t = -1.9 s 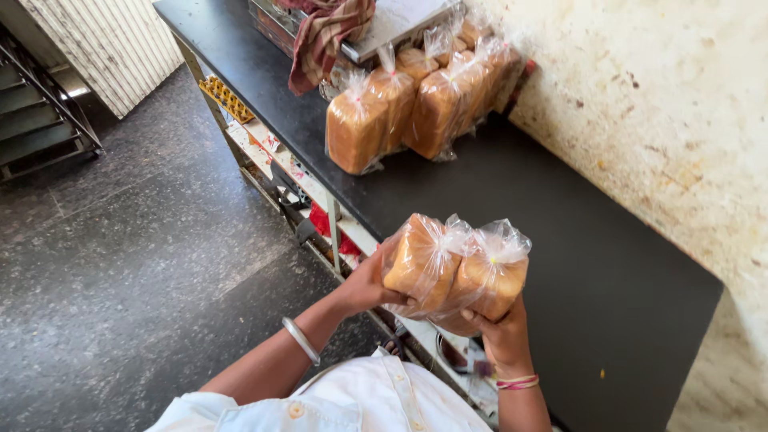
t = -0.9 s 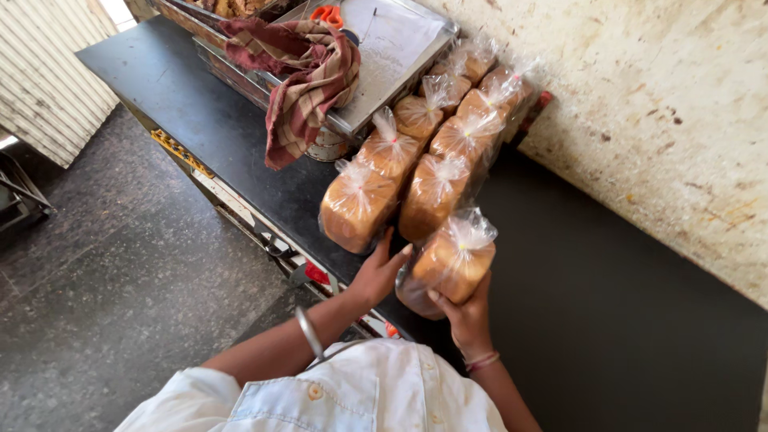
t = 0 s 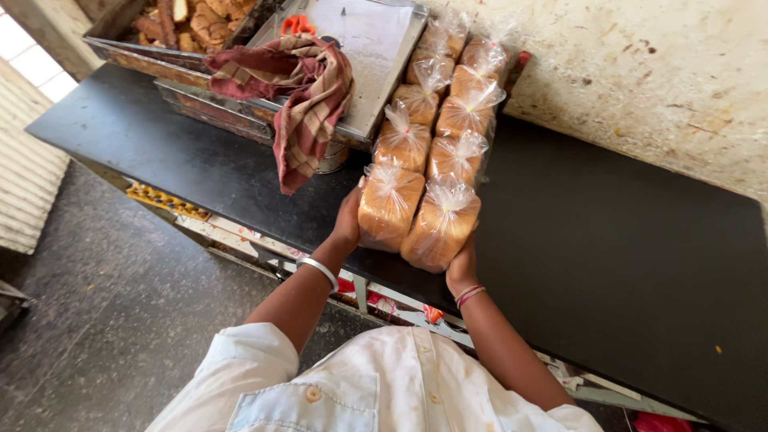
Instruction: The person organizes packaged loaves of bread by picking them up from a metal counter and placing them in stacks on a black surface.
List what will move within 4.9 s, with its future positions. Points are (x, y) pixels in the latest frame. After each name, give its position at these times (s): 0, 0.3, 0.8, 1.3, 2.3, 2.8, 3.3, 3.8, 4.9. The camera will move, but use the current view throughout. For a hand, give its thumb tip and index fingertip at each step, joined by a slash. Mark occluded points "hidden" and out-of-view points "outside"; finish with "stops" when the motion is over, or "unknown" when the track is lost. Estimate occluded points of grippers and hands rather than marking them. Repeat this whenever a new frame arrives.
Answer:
left hand: (363, 186)/(384, 183) (377, 215)/(367, 195) (655, 417)/(700, 391) outside outside outside unknown
right hand: (474, 226)/(457, 212) (529, 255)/(515, 229) (702, 381)/(657, 331) outside outside outside unknown

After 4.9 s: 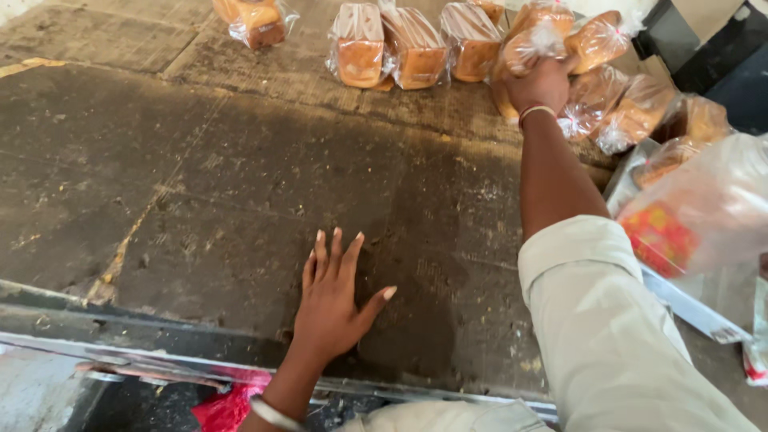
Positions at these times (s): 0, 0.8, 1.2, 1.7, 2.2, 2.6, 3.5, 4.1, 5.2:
bagged bread loaf: (528, 54) (333, 249) (301, 272) (262, 284) (305, 246) (315, 277) (362, 278) (277, 408) hidden
bagged bread loaf: (359, 46) (359, 46) (359, 46) (368, 71) (362, 81) (363, 182) (345, 213) (257, 332) hidden
left hand: (389, 290)/(353, 235) (317, 289)/(277, 245) (304, 309)/(270, 258) (289, 328)/(256, 278) (347, 308)/(285, 243) (336, 300)/(281, 239) (313, 298)/(264, 252) (248, 431)/(181, 358) unknown
right hand: (504, 71)/(532, 67) (331, 265)/(325, 230) (339, 168)/(342, 136) (342, 76)/(368, 56) (364, 80)/(386, 31) (435, 214)/(430, 160) (479, 165)/(429, 148) (373, 299)/(351, 265) outside

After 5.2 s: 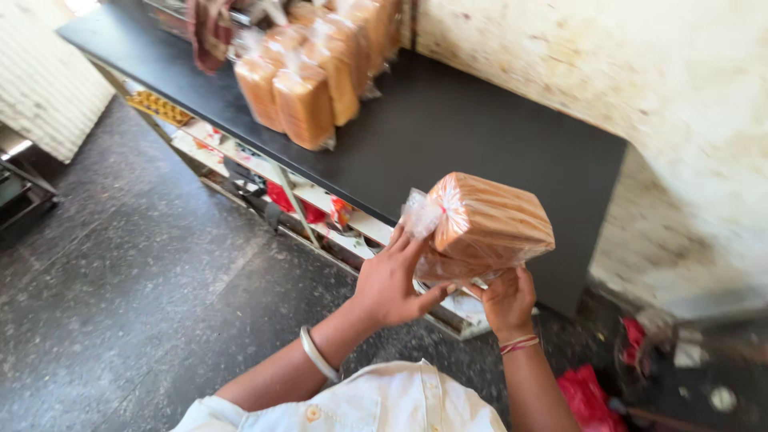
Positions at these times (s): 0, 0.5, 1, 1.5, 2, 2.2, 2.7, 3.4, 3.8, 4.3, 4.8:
bagged bread loaf: (462, 264) (328, 151) (325, 113) (321, 76) (321, 41) (322, 17) (381, 22) outside outside hidden hidden
bagged bread loaf: (490, 222) (372, 116) (348, 62) (337, 29) outside outside outside outside outside hidden hidden
left hand: (448, 286)/(431, 216) (388, 178)/(369, 146) (356, 101)/(347, 92) (368, 100)/(353, 71) (337, 107)/(350, 44) (339, 72)/(344, 13) (328, 72)/(336, 29) (359, 121)/(385, 87) (413, 207)/(447, 191) outside outside
right hand: (522, 265)/(503, 241) (416, 165)/(386, 167) (380, 118)/(357, 125) (360, 132)/(380, 111) (341, 132)/(368, 102) (349, 119)/(366, 81) (374, 76)/(398, 47) (387, 122)/(398, 125) (469, 210)/(494, 206) outside/(583, 394) outside

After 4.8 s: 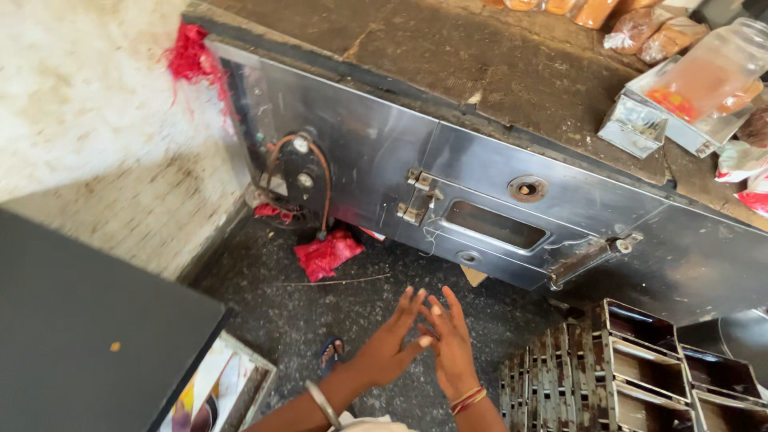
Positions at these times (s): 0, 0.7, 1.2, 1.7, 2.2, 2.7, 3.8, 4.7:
bagged bread loaf: (522, 4) (522, 4) (522, 4) (522, 4) (522, 4) (522, 4) outside outside
left hand: (427, 339)/(419, 292) (455, 190)/(458, 148) (453, 30)/outside (453, 25)/outside (443, 29)/(422, 7) (444, 19)/outside (450, 24)/outside (421, 8)/outside
right hand: (440, 308)/(445, 290) (472, 164)/(469, 154) (514, 33)/(518, 26) outside outside outside outside (473, 20)/outside

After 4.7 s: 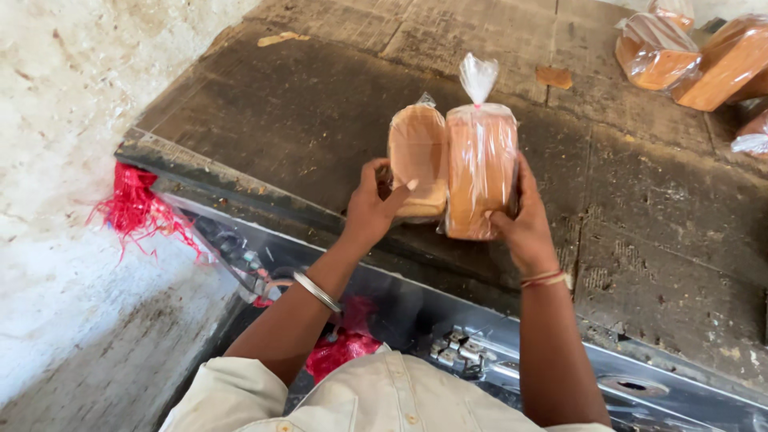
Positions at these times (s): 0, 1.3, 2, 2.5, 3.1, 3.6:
bagged bread loaf: (418, 160) (289, 411) outside outside hidden hidden
bagged bread loaf: (481, 168) (394, 376) outside outside outside hidden
left hand: (409, 188)/(389, 164) (323, 405)/(240, 346) outside outside unknown
right hand: (487, 213)/(512, 156) (428, 389)/(388, 314) outside outside outside unknown

